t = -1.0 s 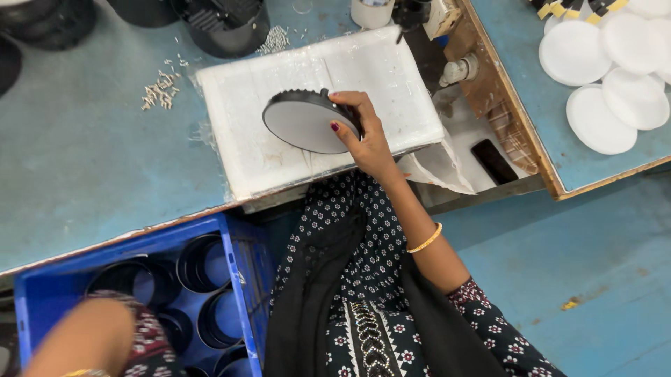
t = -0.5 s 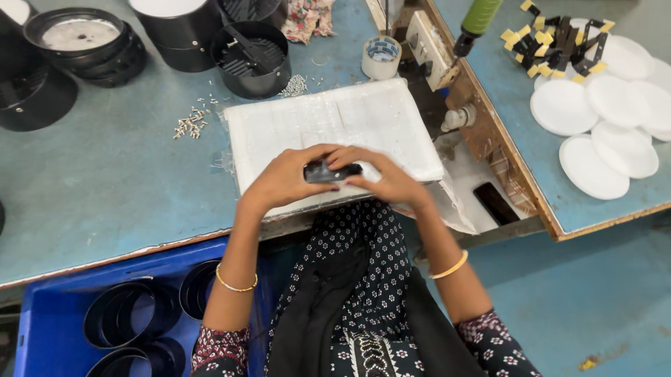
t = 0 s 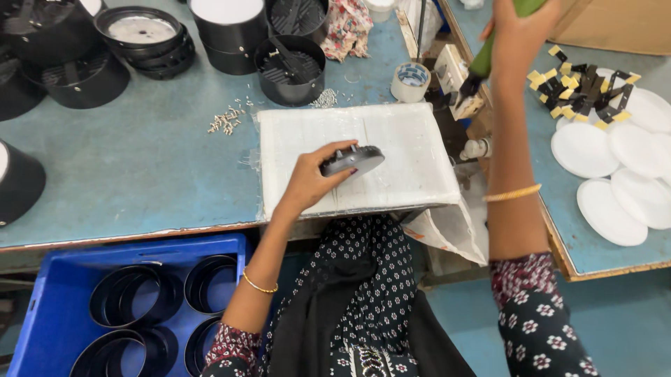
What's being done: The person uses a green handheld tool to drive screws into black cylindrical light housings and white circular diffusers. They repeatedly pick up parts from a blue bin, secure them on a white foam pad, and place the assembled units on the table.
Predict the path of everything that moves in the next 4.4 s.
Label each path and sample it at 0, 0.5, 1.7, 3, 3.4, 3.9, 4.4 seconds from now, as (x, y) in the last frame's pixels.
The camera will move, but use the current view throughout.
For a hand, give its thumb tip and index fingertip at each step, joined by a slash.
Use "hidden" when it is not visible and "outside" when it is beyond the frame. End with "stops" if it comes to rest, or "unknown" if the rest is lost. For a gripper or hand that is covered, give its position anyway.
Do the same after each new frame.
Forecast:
round black light module with white diffuser: (352, 161) (362, 165) (360, 166) (358, 168) (333, 165) (348, 136) (361, 147)
green electric screwdriver: (501, 37) (452, 39) (430, 47) (494, 0) stops
left hand: (355, 173)/(357, 141) (366, 173)/(368, 146) (363, 171)/(365, 145) (357, 179)/(362, 151) (332, 166)/(329, 139) (327, 144)/(303, 112) (364, 153)/(355, 132)
right hand: outside (416, 44)/(428, 35) (407, 55)/(416, 50) (348, 86)/(341, 89) (334, 88)/(325, 76) (364, 141)/(363, 114) (462, 25)/outside

